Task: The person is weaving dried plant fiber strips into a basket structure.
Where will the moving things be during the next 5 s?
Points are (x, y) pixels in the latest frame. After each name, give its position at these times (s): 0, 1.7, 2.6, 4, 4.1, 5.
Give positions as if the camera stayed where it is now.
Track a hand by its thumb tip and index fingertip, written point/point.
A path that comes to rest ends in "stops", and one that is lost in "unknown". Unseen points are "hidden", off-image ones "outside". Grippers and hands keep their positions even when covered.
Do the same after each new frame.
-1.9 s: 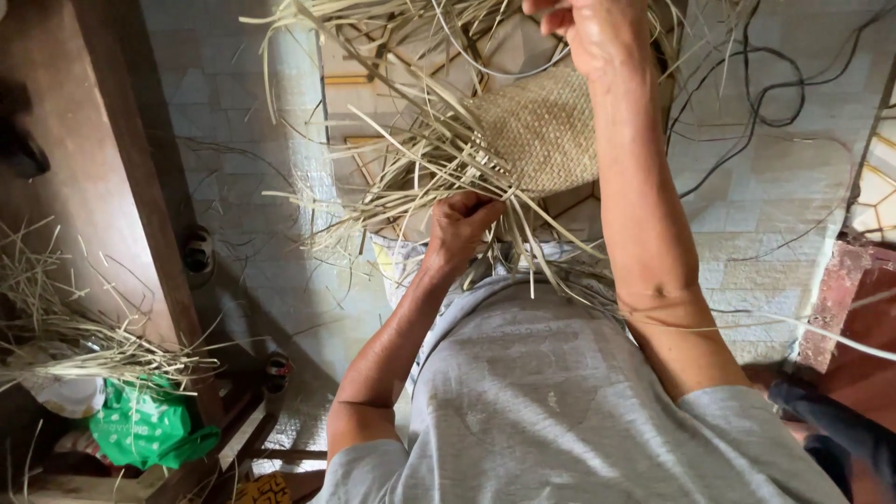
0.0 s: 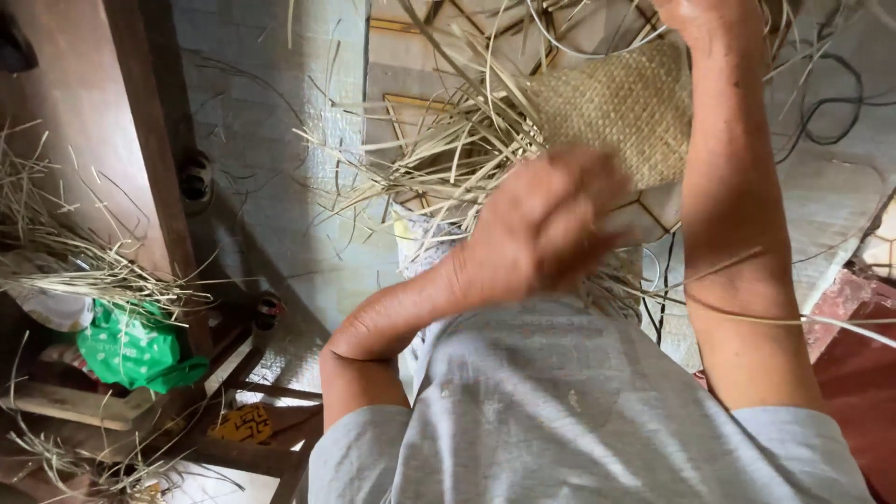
long dried fiber strip: hidden hidden (608, 134) (528, 144) (519, 145) (557, 173)
left hand: (623, 234)/(617, 193) (351, 141)/(363, 151) (518, 275)/(517, 278) (457, 192)/(452, 200) (417, 208)/(409, 217) (557, 187)/(557, 169)
right hand: outside outside (632, 77)/(633, 74) (610, 96)/(594, 100) (627, 84)/(615, 90) (557, 190)/(559, 200)

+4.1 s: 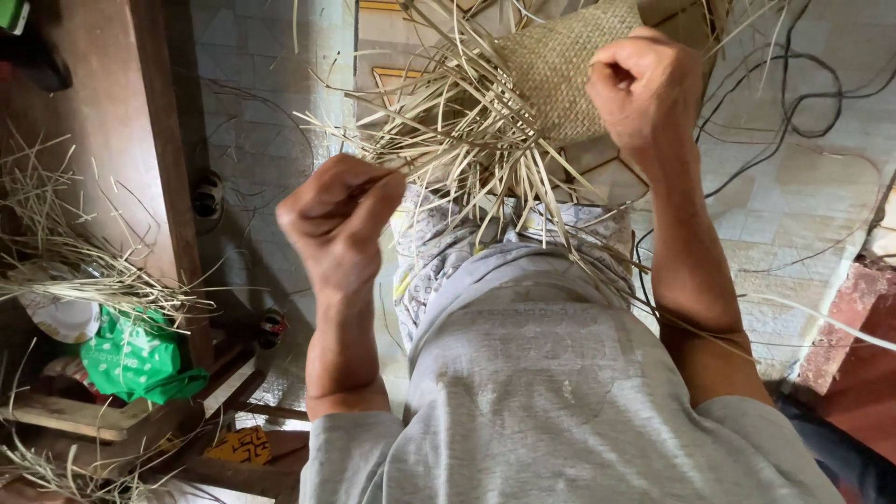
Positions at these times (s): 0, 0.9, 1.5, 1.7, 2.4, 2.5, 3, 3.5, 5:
long dried fiber strip: (497, 120) (536, 146) (500, 139) (454, 149) (471, 155) (492, 146) (523, 170) (534, 133) hidden
left hand: (399, 178)/(390, 183) (534, 156)/(534, 140) (510, 147)/(509, 143) (496, 146)/(493, 139) (495, 147)/(485, 141) (497, 141)/(489, 138) (497, 129)/(495, 131) (510, 117)/(503, 117) (511, 145)/(498, 173)
right hand: (602, 63)/(590, 70) (538, 165)/(542, 175) (524, 169)/(520, 178) (517, 164)/(506, 167) (526, 150)/(527, 147) (529, 145)/(529, 142) (538, 136)/(534, 130) (549, 117)/(552, 106) (537, 126)/(547, 124)

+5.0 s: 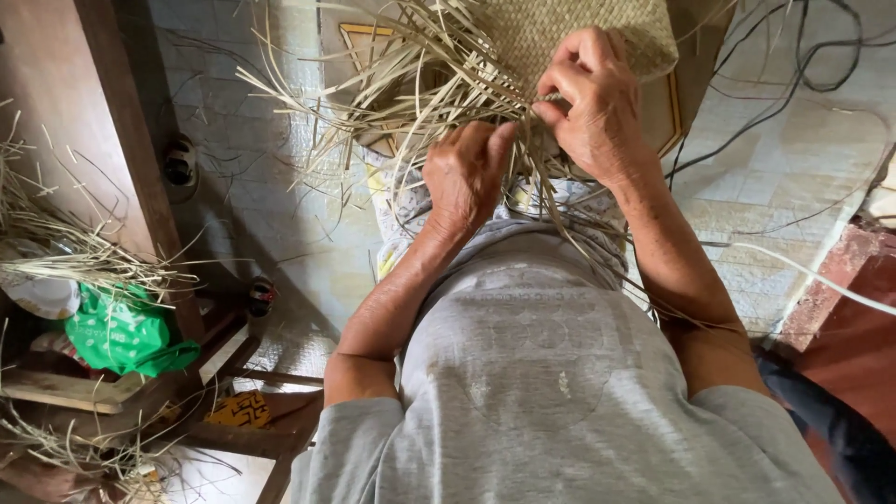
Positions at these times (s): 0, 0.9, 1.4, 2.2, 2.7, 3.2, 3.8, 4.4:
left hand: (511, 126)/(496, 156) (512, 148)/(511, 140) (513, 152)/(508, 139) (502, 137)/(497, 130) (524, 151)/(508, 138) (502, 144)/(505, 134) (497, 145)/(499, 128) (496, 135)/(500, 128)

